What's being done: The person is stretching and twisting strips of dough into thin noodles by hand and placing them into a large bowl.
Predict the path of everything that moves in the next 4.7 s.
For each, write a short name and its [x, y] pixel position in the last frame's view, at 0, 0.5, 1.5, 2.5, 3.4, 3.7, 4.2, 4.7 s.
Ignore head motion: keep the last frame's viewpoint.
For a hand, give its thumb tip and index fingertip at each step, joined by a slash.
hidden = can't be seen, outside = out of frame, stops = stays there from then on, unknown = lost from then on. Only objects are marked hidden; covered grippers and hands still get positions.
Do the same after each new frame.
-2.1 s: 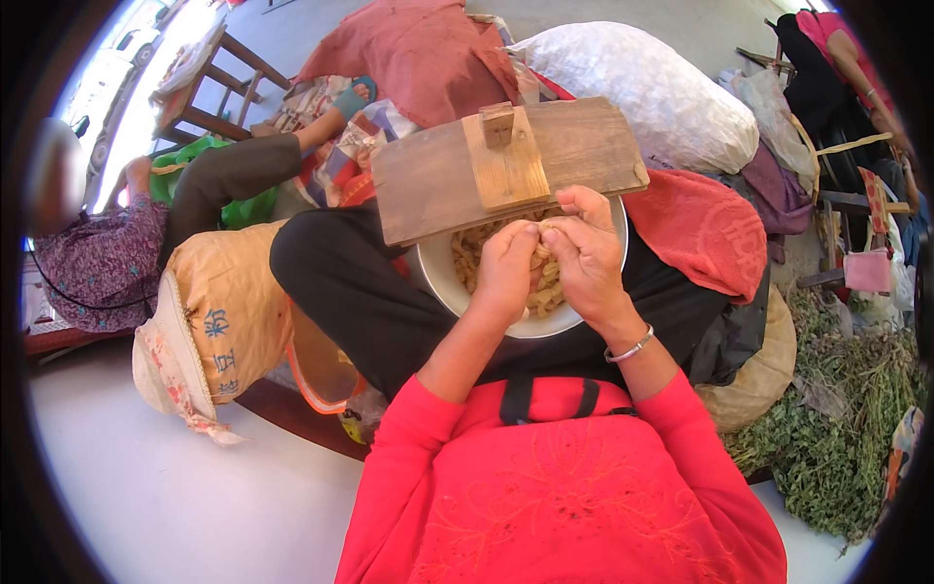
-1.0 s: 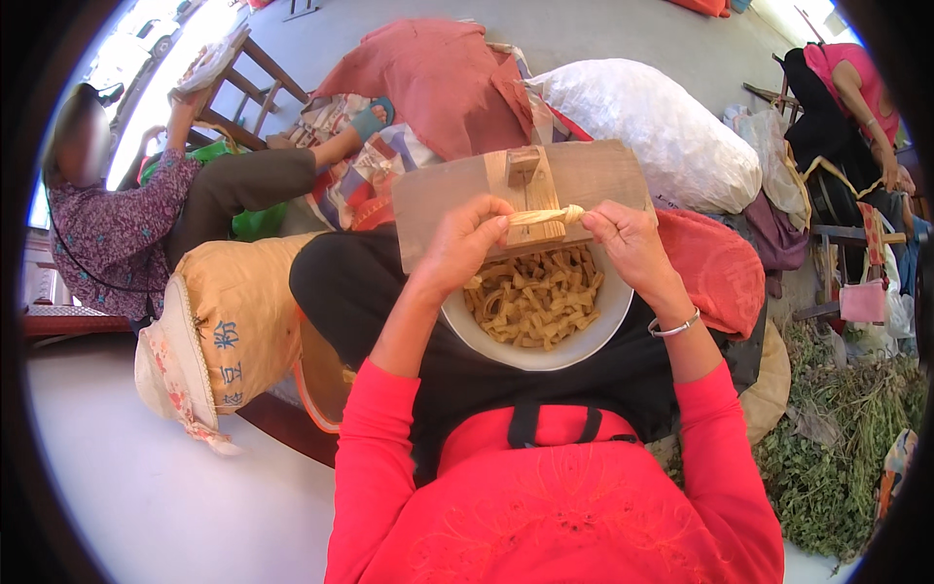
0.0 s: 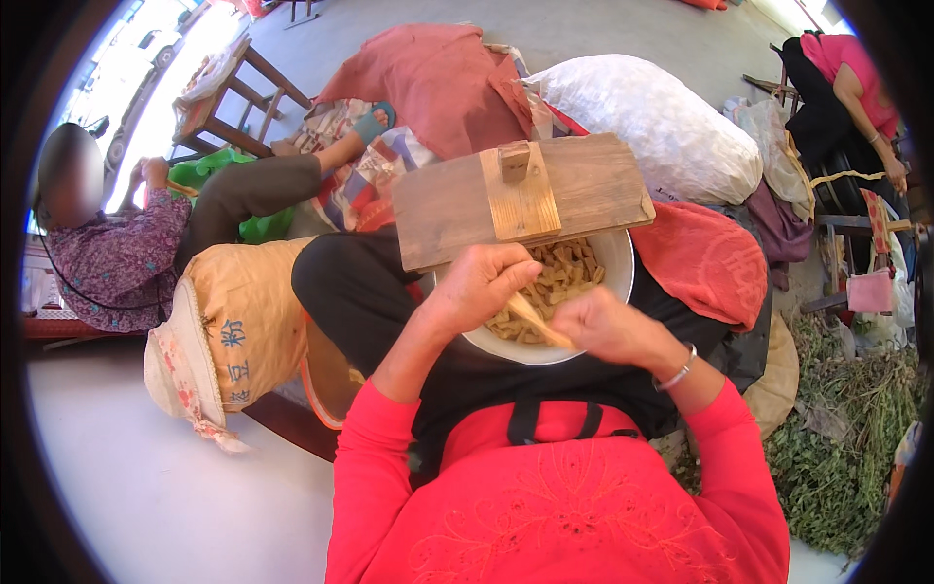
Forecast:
pale yellow dough strip: [534, 317] [564, 247] [560, 268] [520, 210] [518, 246] [558, 285] [570, 230] [559, 285]
left hand: [535, 266]/[534, 283] [567, 277]/[576, 258] [552, 270]/[560, 285] [498, 214]/[504, 215] [521, 247]/[524, 249] [537, 281]/[539, 282] [579, 268]/[585, 240] [538, 296]/[547, 271]
right hand: [548, 327]/[552, 334] [562, 251]/[554, 225] [566, 255]/[567, 259] [549, 207]/[547, 204] [526, 244]/[532, 236] [563, 247]/[584, 256] [562, 233]/[553, 207] [549, 282]/[548, 298]

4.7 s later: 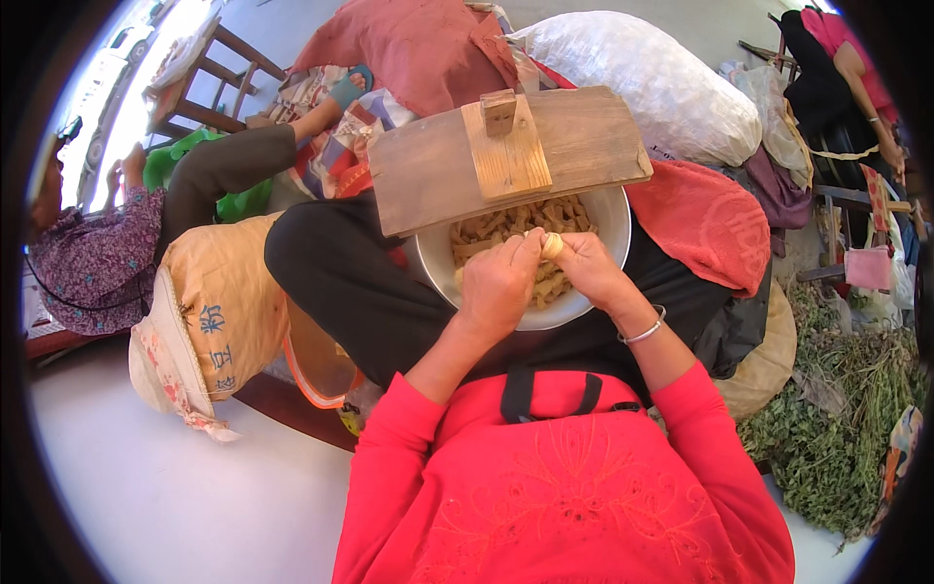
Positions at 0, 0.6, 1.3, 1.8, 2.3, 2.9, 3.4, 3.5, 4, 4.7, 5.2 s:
pale yellow dough strip: [550, 245] [548, 224] [534, 215] [508, 157] [515, 221] [556, 185] [538, 232] [536, 239] [541, 227] [547, 233] [535, 234]
left hand: [528, 257]/[538, 231] [528, 241]/[539, 257] [519, 222]/[515, 218] [483, 161]/[485, 162] [515, 191]/[520, 197] [551, 211]/[561, 200] [520, 247]/[526, 228] [515, 250]/[526, 222] [546, 242]/[541, 218] [541, 222]/[552, 223] [515, 250]/[513, 237]
right hand: [539, 242]/[539, 259] [555, 216]/[552, 211] [551, 206]/[543, 203] [533, 150]/[531, 154] [523, 184]/[529, 180] [548, 177]/[528, 179] [530, 232]/[539, 241] [525, 237]/[519, 247] [544, 241]/[544, 235] [556, 228]/[557, 229] [562, 202]/[556, 182]

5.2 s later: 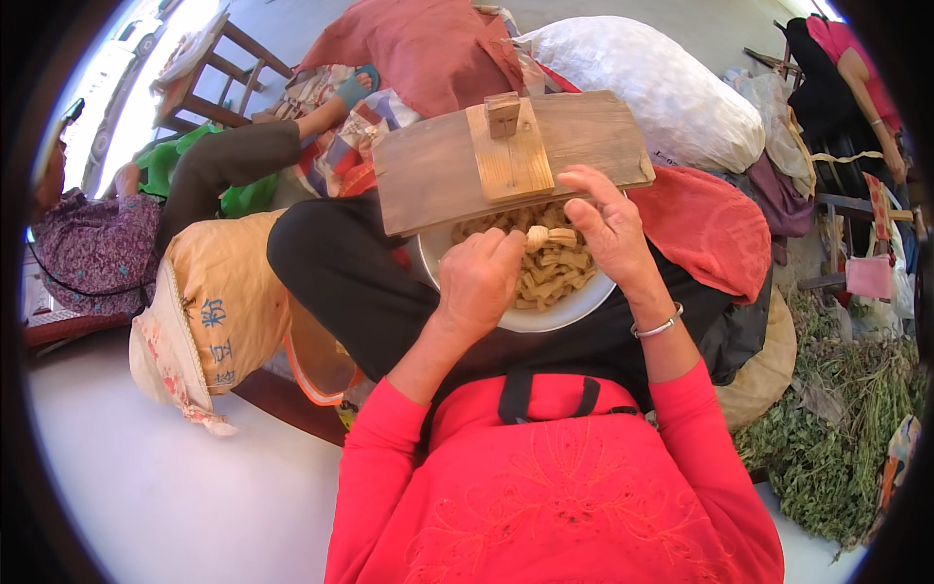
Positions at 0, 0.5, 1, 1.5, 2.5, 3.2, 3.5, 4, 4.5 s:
pale yellow dough strip: [540, 235] [534, 198] [517, 162] [501, 159] [431, 203] [507, 258] [556, 231] [605, 202] [566, 233]
left hand: [520, 250]/[518, 237] [514, 203]/[515, 200] [490, 159]/[490, 161] [483, 163]/[484, 171] [363, 197]/[394, 177] [481, 264]/[481, 253] [557, 238]/[557, 226] [594, 223]/[608, 203] [542, 244]/[553, 222]
right hand: [568, 204]/[563, 184] [555, 192]/[551, 191] [543, 151]/[542, 149] [541, 241]/[547, 240] outside [569, 332]/[576, 247] [563, 203]/[572, 214] [598, 210]/[581, 185] [555, 234]/[551, 241]

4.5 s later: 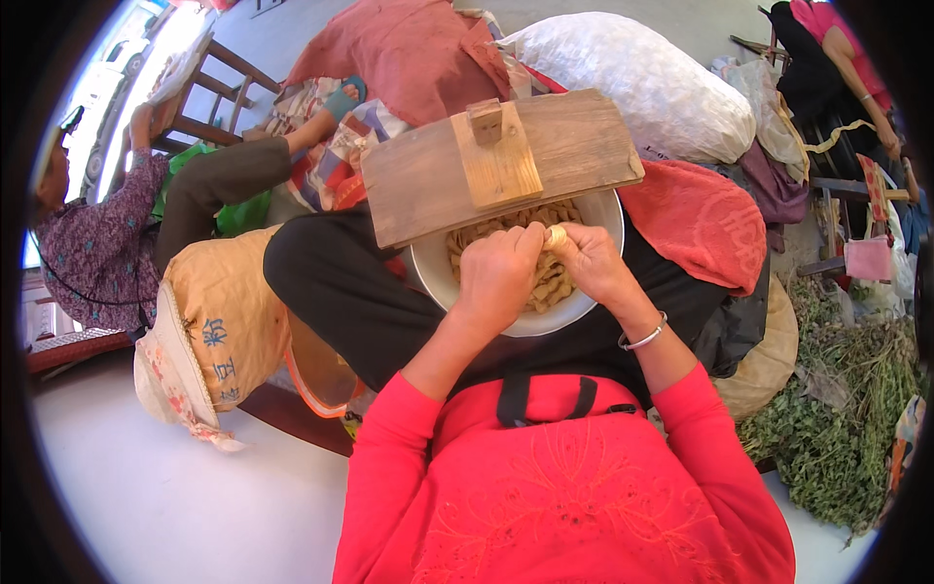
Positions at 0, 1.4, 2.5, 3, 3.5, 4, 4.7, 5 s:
pale yellow dough strip: [555, 237] [548, 233] [499, 175] [528, 243] [581, 405] [551, 205] [553, 220] [543, 238]
left hand: [531, 250]/[541, 227] [526, 244]/[517, 249] [474, 175]/[477, 175] [530, 214]/[539, 222] [574, 310]/[571, 297] [553, 233]/[562, 216] [544, 228]/[534, 226] [521, 250]/[525, 255]
right hand: [543, 239]/[540, 245] [566, 245]/[578, 252] [527, 166]/[526, 166] [521, 193]/[540, 197] [570, 381]/[559, 373] [555, 201]/[548, 183] [547, 234]/[538, 228] [556, 226]/[553, 219]

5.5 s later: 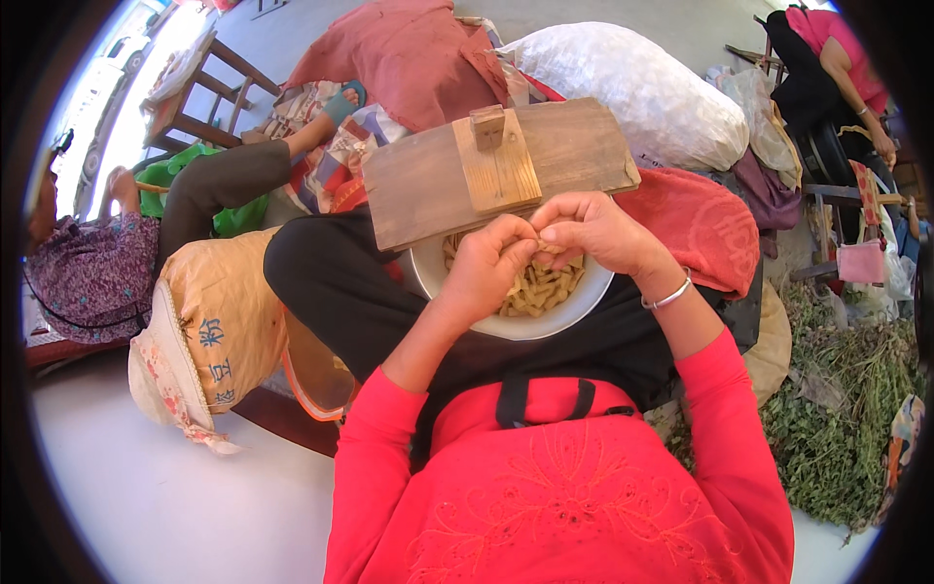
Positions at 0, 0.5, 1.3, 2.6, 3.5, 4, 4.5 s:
pale yellow dough strip: [540, 244] [514, 197] [499, 247] [556, 237] [542, 229] [526, 247] [514, 198]
left hand: [532, 244]/[528, 243] [489, 199]/[493, 189] [494, 217]/[499, 223] [531, 253]/[541, 237] [527, 242]/[537, 251] [522, 256]/[518, 245] [494, 205]/[494, 201]
right hand: [547, 226]/[537, 226] [539, 178]/[537, 182] [510, 211]/[520, 204] [548, 236]/[547, 246] [554, 224]/[549, 221] [534, 242]/[525, 227] [538, 187]/[535, 189]

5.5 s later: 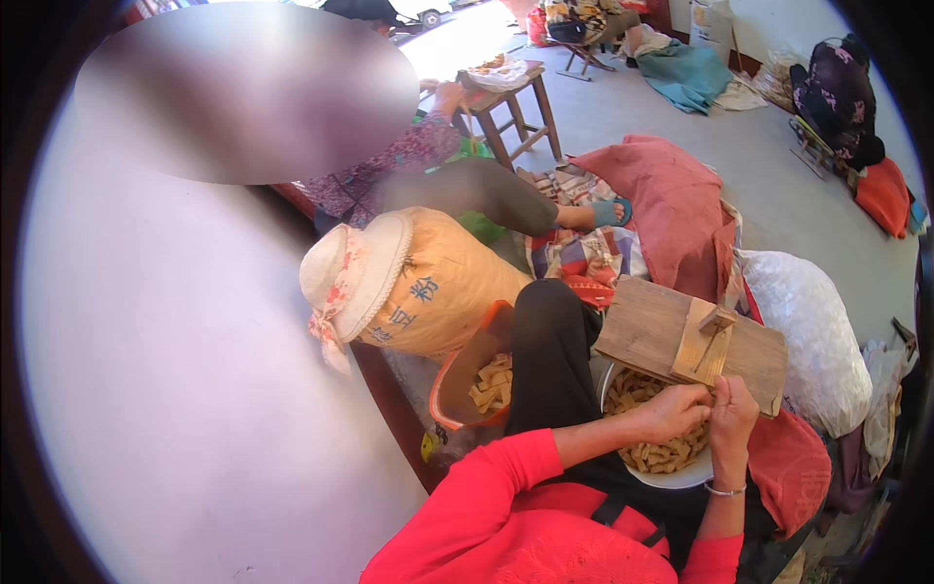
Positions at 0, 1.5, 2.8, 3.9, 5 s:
pale yellow dough strip: [711, 397] [700, 425] [698, 410] [687, 410] [721, 404]
left hand: [705, 408]/[702, 411] [690, 426]/[708, 411] [692, 408]/[692, 401] [697, 391]/[704, 390] [724, 384]/[717, 404]
right hand: [719, 380]/[720, 391] [699, 421]/[684, 420] [715, 403]/[709, 404] [705, 375]/[710, 384] [743, 386]/[731, 388]

